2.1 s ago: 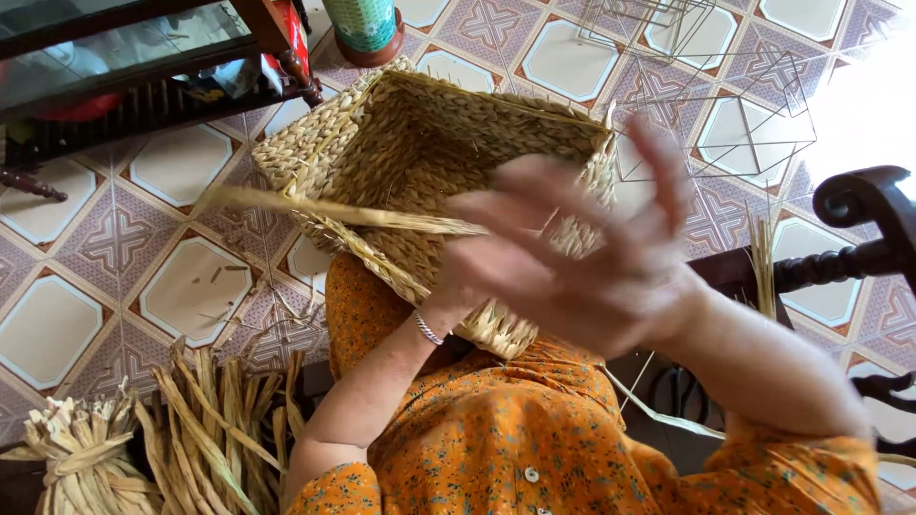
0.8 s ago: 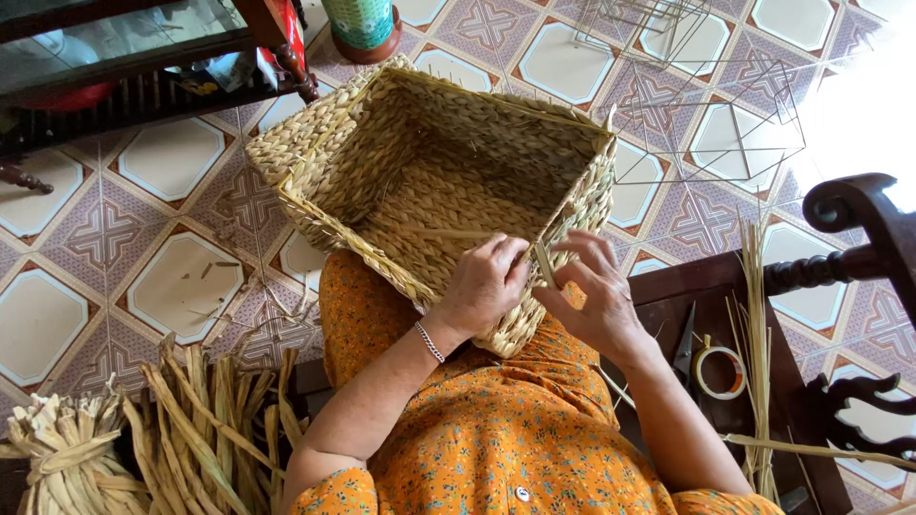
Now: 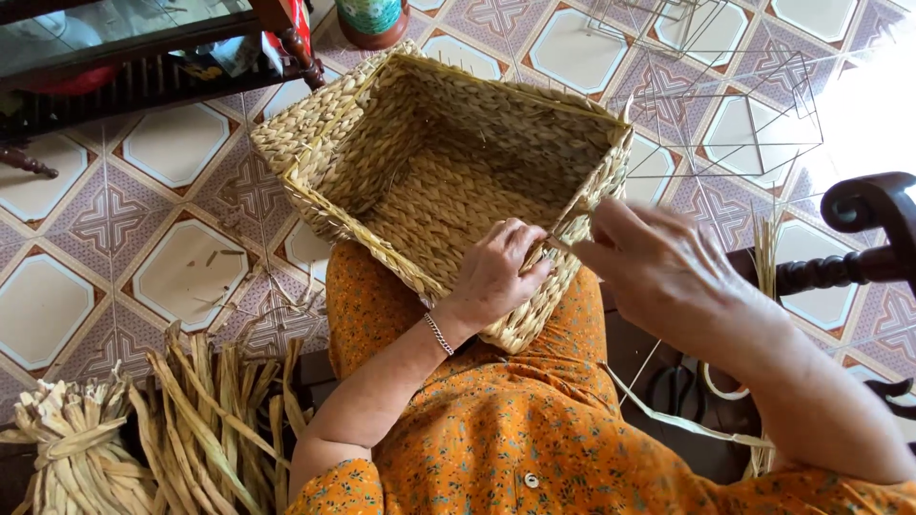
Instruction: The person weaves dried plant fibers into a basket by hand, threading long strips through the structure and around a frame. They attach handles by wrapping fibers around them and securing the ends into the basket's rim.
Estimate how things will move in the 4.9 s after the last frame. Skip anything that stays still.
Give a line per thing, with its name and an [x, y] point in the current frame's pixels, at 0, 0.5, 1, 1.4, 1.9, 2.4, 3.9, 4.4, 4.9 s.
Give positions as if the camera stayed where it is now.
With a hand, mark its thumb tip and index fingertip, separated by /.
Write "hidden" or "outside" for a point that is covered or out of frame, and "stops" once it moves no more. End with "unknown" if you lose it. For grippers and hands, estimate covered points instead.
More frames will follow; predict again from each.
woven rectangular basket: [455, 186] [446, 189] [453, 195] [458, 186] [463, 189] [460, 193] [482, 173] stops
long dried fiber strip: [570, 226] [571, 77] [513, 162] [547, 245] [557, 262] [601, 286] [448, 169] [529, 183] [527, 168]
left hand: [547, 263]/[539, 236] [520, 244]/[516, 243] [530, 244]/[516, 252] [545, 263]/[545, 246] [563, 245]/[542, 245] [548, 250]/[545, 243] [363, 144]/[351, 123] [540, 198]/[545, 197] [546, 216]/[549, 212]
right hand: [601, 272]/[580, 253] [494, 244]/[482, 225] [547, 255]/[540, 227] [558, 252]/[561, 245] [544, 291]/[564, 289] [591, 353]/[617, 343] [574, 223]/[568, 208] [567, 224]/[566, 207] [568, 227]/[584, 199]

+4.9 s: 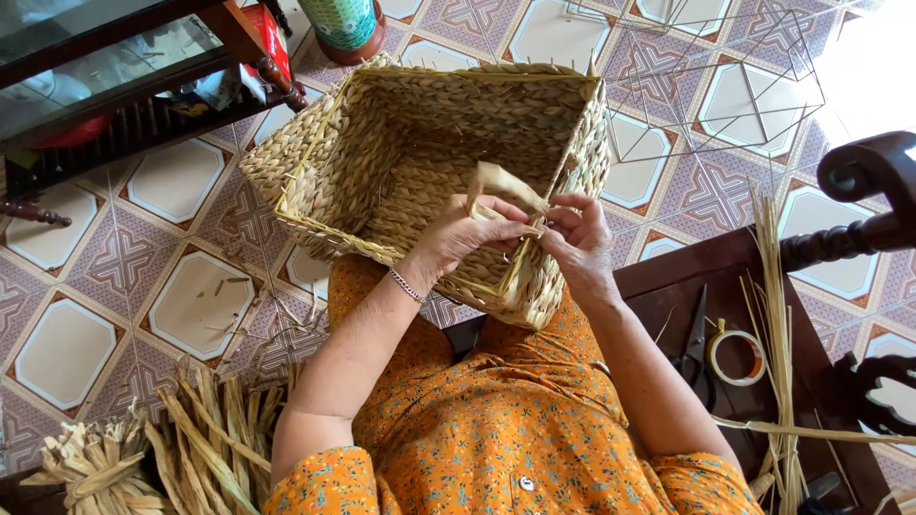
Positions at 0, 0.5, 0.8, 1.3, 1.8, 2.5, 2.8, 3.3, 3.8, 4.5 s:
long dried fiber strip: [494, 176] [493, 133] [486, 117] [488, 125] [490, 135] [582, 314] [587, 326] [551, 275] [573, 298] [406, 189]
left hand: [518, 223]/[522, 219] [518, 227]/[522, 220] [521, 225]/[524, 225] [526, 233]/[523, 231] [522, 224]/[527, 215] [524, 236]/[529, 229] [541, 247]/[531, 227] [533, 249]/[521, 247] [542, 254]/[529, 211] [390, 166]/[405, 170]
right hand: [543, 231]/[557, 201] [539, 232]/[549, 224] [540, 234]/[548, 225] [539, 239]/[544, 229] [538, 243]/[545, 232] [661, 411]/[632, 393] [637, 374]/[621, 355] [552, 283]/[563, 298] [573, 297]/[566, 312] [538, 235]/[548, 221]

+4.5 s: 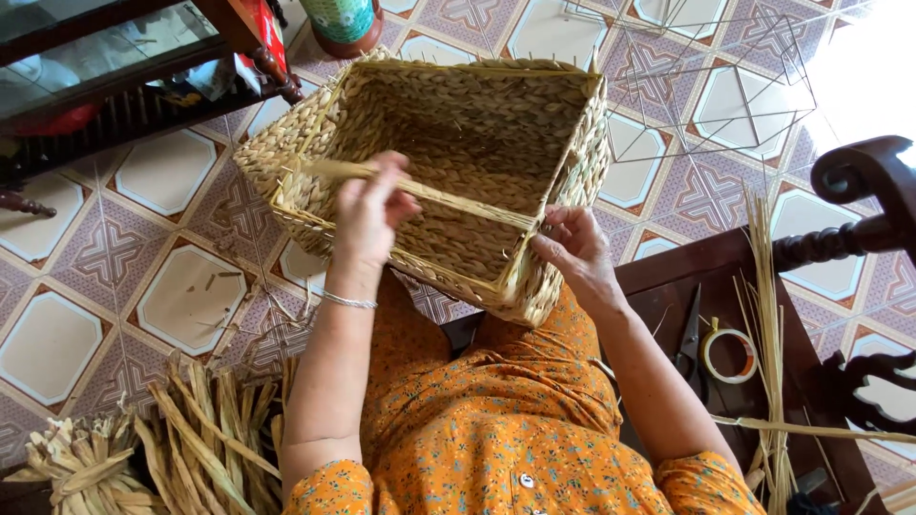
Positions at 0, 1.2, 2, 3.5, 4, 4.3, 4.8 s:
long dried fiber strip: [408, 187] [472, 199] [482, 198] [574, 319] [564, 304] [580, 304] [549, 313]
left hand: [392, 164]/[407, 168] [505, 229]/[504, 223] [516, 237]/[515, 232] [526, 259]/[519, 262] [525, 271]/[516, 271] [525, 267]/[518, 259] [506, 245]/[514, 243]
right hand: [540, 237]/[550, 223] [534, 246]/[549, 226] [533, 251]/[540, 240] [587, 348]/[584, 322] [560, 303]/[569, 316] [582, 297]/[576, 324] [548, 244]/[549, 220]

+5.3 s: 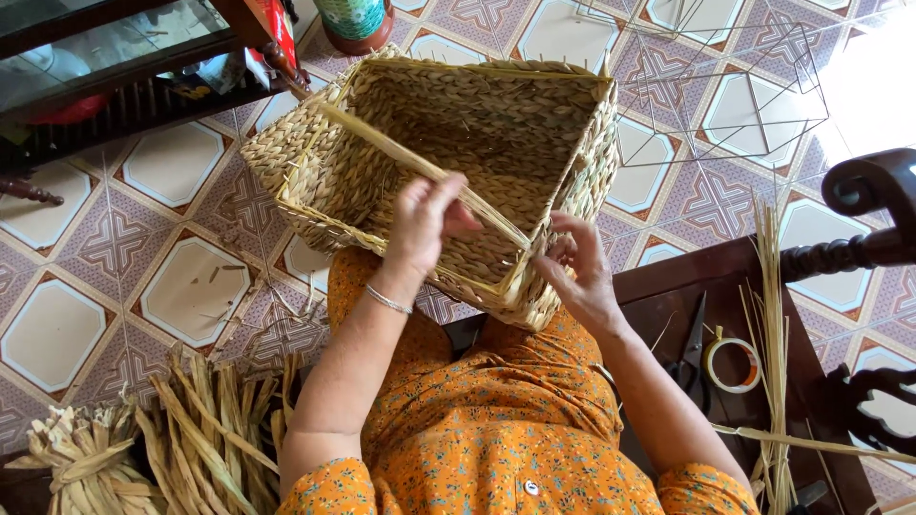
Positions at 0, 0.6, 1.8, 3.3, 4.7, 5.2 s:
long dried fiber strip: [415, 163] [431, 181] [530, 187] [587, 330] [575, 307] [583, 375]
left hand: [456, 177]/[457, 190] [395, 165]/[379, 130] [524, 246]/[521, 237] [523, 257]/[528, 246] [528, 260]/[521, 250] [536, 282]/[528, 263]
right hand: [535, 258]/[551, 223] [521, 286]/[535, 251] [532, 268]/[538, 248] [639, 407]/[641, 407] [574, 299]/[572, 319] [564, 255]/[557, 260]

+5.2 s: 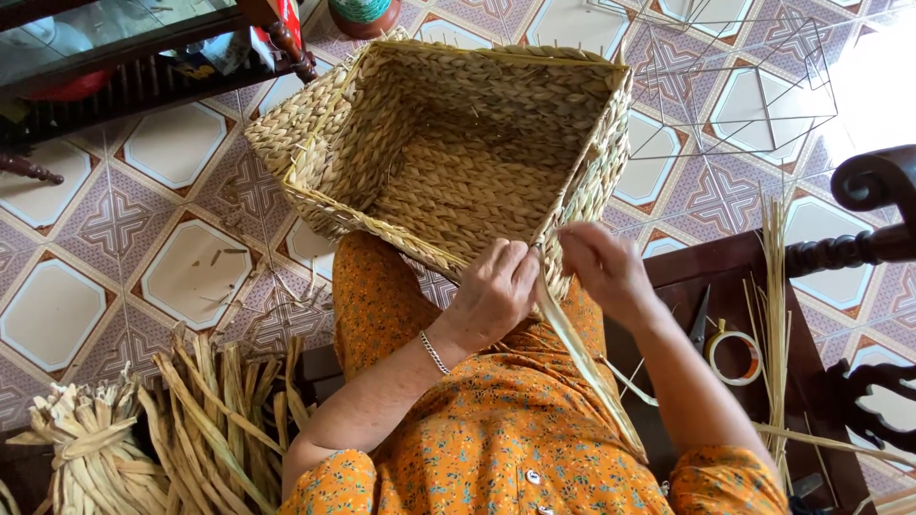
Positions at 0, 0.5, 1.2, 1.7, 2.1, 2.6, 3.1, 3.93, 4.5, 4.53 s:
long dried fiber strip: [584, 365] [588, 356] [428, 172] [438, 181] [478, 183] [507, 224] [515, 251] [525, 245] [532, 230] [532, 230]
left hand: [539, 272]/[532, 253] [537, 283]/[540, 258] [460, 180]/[464, 195] [422, 182]/[407, 145] [447, 175]/[466, 187] [498, 239]/[499, 218] [516, 265]/[516, 255] [521, 259]/[523, 252] [528, 239]/[528, 244] [529, 240]/[528, 242]
right hand: [568, 246]/[561, 251] [543, 245]/[538, 233] [536, 246]/[536, 244] [533, 262]/[542, 206] [535, 262]/[547, 205] [536, 262]/[550, 206] [534, 266]/[548, 207] [539, 265]/[547, 255] [560, 286]/[563, 285] [565, 289]/[569, 291]

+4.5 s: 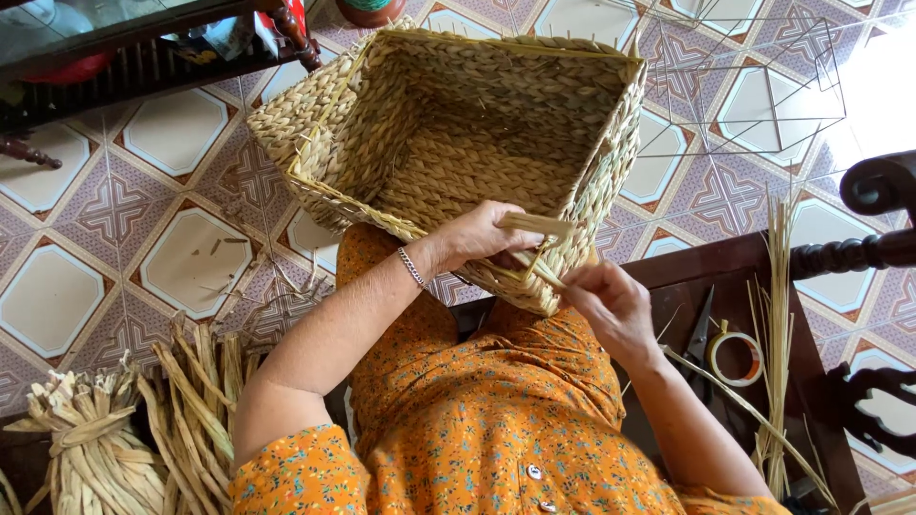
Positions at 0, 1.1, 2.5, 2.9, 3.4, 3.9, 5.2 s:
long dried fiber strip: [541, 229] [571, 324] [424, 197] [446, 196] [485, 194] [520, 219] [531, 219]
left hand: [537, 239]/[536, 240] [539, 269]/[527, 262] [480, 223]/[484, 210] [450, 192]/[416, 159] [480, 193]/[486, 189] [530, 252]/[530, 239] [527, 248]/[530, 239]
right hand: [572, 290]/[576, 292] [583, 321]/[574, 300] [549, 258]/[543, 219] [527, 297]/[539, 262] [532, 286]/[537, 265] [534, 286]/[541, 263] [550, 264]/[550, 270]

